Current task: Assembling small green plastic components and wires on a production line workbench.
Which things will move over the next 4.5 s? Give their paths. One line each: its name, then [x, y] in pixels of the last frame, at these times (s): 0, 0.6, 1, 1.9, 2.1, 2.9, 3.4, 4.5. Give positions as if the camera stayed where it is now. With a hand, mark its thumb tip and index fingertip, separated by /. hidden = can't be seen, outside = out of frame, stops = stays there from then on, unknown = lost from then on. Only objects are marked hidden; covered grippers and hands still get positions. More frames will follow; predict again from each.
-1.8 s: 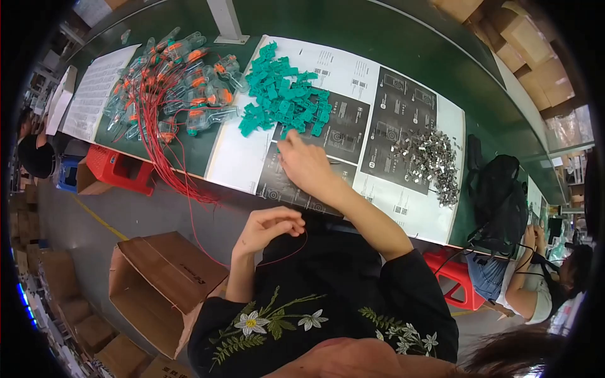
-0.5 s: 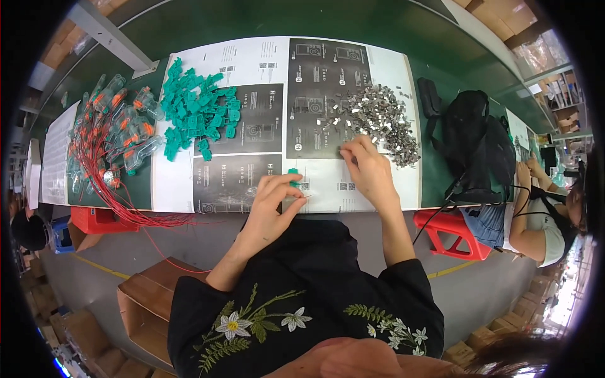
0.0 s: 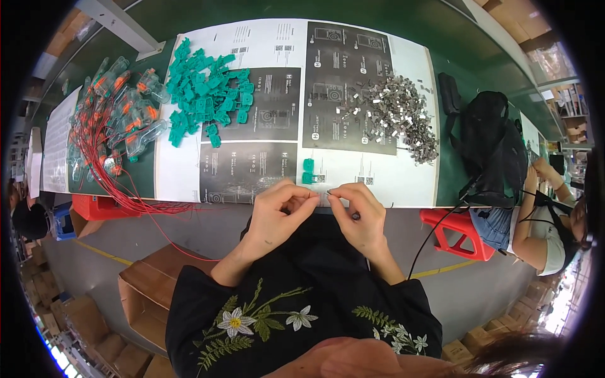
green plastic plug housing: [308, 171] [308, 171] [308, 171] [308, 171] [308, 171] [310, 169] [314, 171] [324, 179]
red wire with clear and orange part: [172, 244] [173, 246] [173, 246] [177, 235] [176, 233] [174, 231] [175, 240] [181, 238]
small screwdriver-like tool: [364, 215] [365, 217] [364, 216] [345, 231] [344, 227] [353, 188] hidden [341, 190]
small metal terminal: [328, 193] [331, 193] [330, 193] [320, 207] [319, 205] [314, 181] [321, 182] [328, 192]
left hand: [312, 201]/[311, 196] [317, 204]/[316, 200] [315, 204]/[313, 200] [316, 213]/[324, 200] [315, 211]/[318, 201] [305, 184]/[306, 175] [312, 190]/[314, 182] [321, 192]/[323, 187]
right hand: [332, 197]/[334, 191] [334, 199]/[338, 193] [333, 198]/[336, 192] [330, 214]/[328, 205] [328, 210]/[327, 203] [325, 191]/[319, 182] [331, 188]/[336, 190] [385, 199]/[375, 217]

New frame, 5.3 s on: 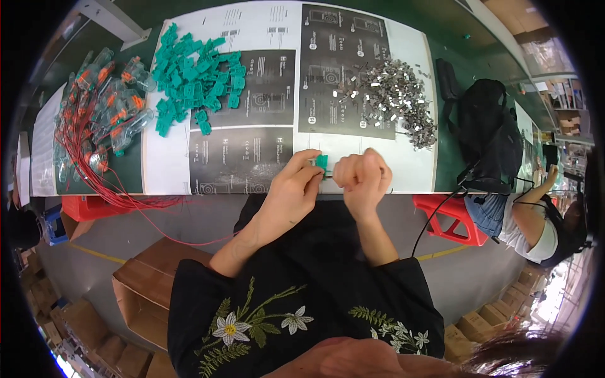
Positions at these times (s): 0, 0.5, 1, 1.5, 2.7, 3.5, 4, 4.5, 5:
green plastic plug housing: [322, 164] [307, 144] [309, 144] [317, 152] [329, 161] [324, 157] [321, 157] [324, 168] [324, 168]
small screwdriver-like tool: [336, 176] [410, 178] [410, 200] [385, 139] [359, 187] [347, 183] [345, 173] [357, 176] [366, 179]
small metal terminal: hidden hidden hidden [373, 121] [334, 166] [328, 166] hidden hidden hidden
left hand: [317, 177]/[320, 172] [302, 158]/[304, 152] [302, 159]/[304, 151] [312, 166]/[315, 159] [322, 173]/[324, 165] [323, 170]/[328, 161] [315, 170]/[321, 162] [319, 177]/[325, 161] [321, 177]/[325, 158]
right hand: [376, 153]/[363, 179] [427, 188]/[410, 185] [425, 193]/[411, 201] [375, 128]/[378, 125] [337, 171]/[342, 167] [336, 174]/[334, 168] [334, 166]/[334, 161] [334, 175]/[333, 167] [337, 175]/[337, 167]

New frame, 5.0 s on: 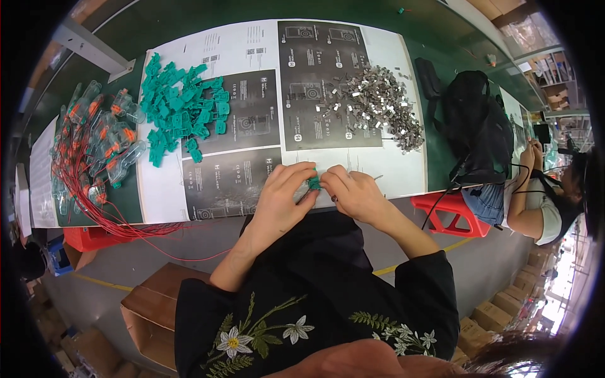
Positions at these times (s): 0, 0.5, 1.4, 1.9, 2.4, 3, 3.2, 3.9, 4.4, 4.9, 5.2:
green plastic plug housing: [314, 182] [314, 182] [314, 180] [315, 183] [316, 183] [315, 185] [315, 184] [315, 183] [313, 194] [303, 191] [299, 194]
red wire with clear and orange part: [172, 257] [169, 253] [172, 244] [168, 253] [166, 245] [165, 250] [170, 257] [180, 253] [181, 268] [174, 263] [177, 270]
small screwdriver-like tool: [357, 188] [357, 187] [319, 204] [335, 189] [329, 189] [344, 183] [343, 192] [320, 201] [342, 211] [337, 210] [327, 220]
left hand: [313, 192]/[314, 173] [313, 193]/[314, 175] [310, 203]/[313, 188] [303, 205]/[310, 189] [305, 204]/[311, 189] [305, 206]/[311, 190] [307, 205]/[313, 192] [306, 204]/[312, 188] [312, 217]/[313, 199] [301, 207]/[300, 200] [298, 208]/[299, 199]
right hand: [328, 188]/[327, 180] [329, 187]/[328, 179] [307, 232]/[326, 240] [341, 218]/[362, 220] [357, 183]/[355, 207] [336, 170]/[345, 192] [358, 210]/[364, 220] [314, 232]/[328, 235] [316, 204]/[317, 198] [311, 200]/[309, 201] [307, 203]/[307, 202]

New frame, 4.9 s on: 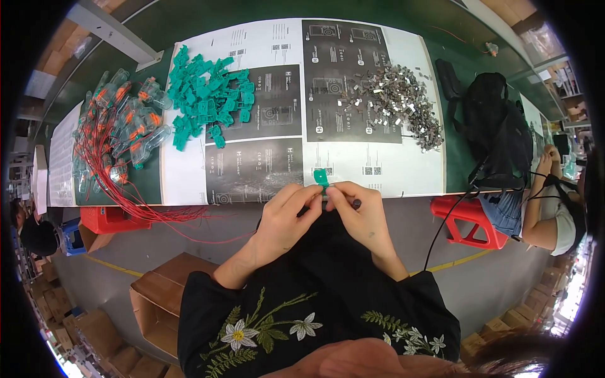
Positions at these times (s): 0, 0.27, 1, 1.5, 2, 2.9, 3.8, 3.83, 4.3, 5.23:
green plastic plug housing: [321, 180] [317, 183] [321, 193] [498, 203] [528, 130] [536, 67] outside stops
red wire with clear and orange part: [187, 237] [189, 245] [189, 238] [281, 237] [247, 220] outside outside stops
small screwdriver-like tool: [354, 203] [344, 213] [364, 208] hidden hidden hidden [417, 71] [408, 84] [391, 176] [391, 207]
left hand: [319, 198]/[319, 190] [316, 199]/[318, 189] [318, 204]/[318, 200] [186, 163]/[179, 153] [153, 130]/[145, 136] [137, 6]/[142, 10] [120, 166]/[116, 158] [124, 169]/[119, 160] [135, 170]/[130, 157] [143, 101]/[155, 78]
right hand: [330, 192]/[328, 193] [325, 195]/[326, 194] [332, 201]/[330, 204] [482, 210]/[473, 194] [555, 277]/[555, 274] [539, 79]/[532, 72] [412, 6]/[386, 4] [404, 16]/[378, 16] [385, 122]/[374, 130] [392, 156]/[386, 163]

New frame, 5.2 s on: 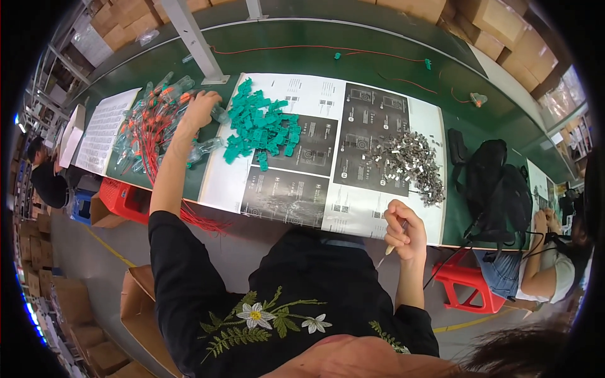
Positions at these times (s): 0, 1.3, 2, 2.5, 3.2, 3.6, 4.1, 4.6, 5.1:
red wire with clear and orange part: [214, 109] [193, 116] [277, 199] [327, 305] [221, 235] [241, 227] [243, 222] [239, 228] [236, 220]
small screwdriver-like tool: [391, 247] hidden [448, 296] [400, 272] [336, 237] [341, 255] [371, 231] [365, 231] [315, 183]
left hand: [201, 112]/[217, 96] [118, 90]/[188, 66] [143, 112]/[141, 116] [221, 110]/[209, 101] [267, 263]/[264, 267] [325, 226]/[331, 224] [333, 235]/[339, 238] [329, 237]/[331, 233] [305, 240]/[309, 230]
right hand: [398, 205]/[393, 210] [211, 263]/[207, 258] [449, 288]/[440, 282] [385, 298]/[387, 291] [337, 258]/[337, 249] [305, 269]/[301, 263] [345, 227]/[344, 223] [338, 223]/[335, 221] [305, 179]/[303, 176]

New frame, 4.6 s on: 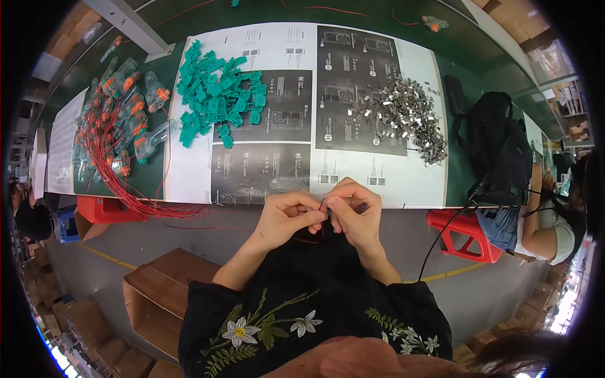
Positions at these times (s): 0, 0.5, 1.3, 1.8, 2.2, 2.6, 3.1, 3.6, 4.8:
red wire with clear and orange part: [213, 228] [211, 213] [221, 215] [240, 211] [236, 212] [234, 211] [234, 212] stops
green plastic plug housing: [226, 136] [226, 136] [333, 174] stops
small screwdriver-like tool: [362, 207] [294, 153] [362, 152] [394, 152] [394, 165] [390, 169] [392, 168] [378, 212] [374, 220]
small metal terminal: hidden hidden hidden hidden [379, 149] [376, 153] [376, 150] [346, 192] [345, 205]
left hand: [320, 215]/[321, 211] [293, 220]/[295, 208] [311, 233]/[315, 224] [331, 228]/[332, 223] [324, 192]/[325, 186] [333, 193]/[332, 185] [326, 195]/[328, 186] [333, 205]/[332, 198] [340, 211]/[341, 201]
right hand: [328, 200]/[325, 197] [281, 150]/[278, 146] [344, 181]/[339, 175] [387, 145]/[389, 141] [382, 154]/[385, 150] [382, 156]/[383, 151] [383, 158]/[382, 153] [350, 196]/[354, 190] [353, 209]/[353, 203]

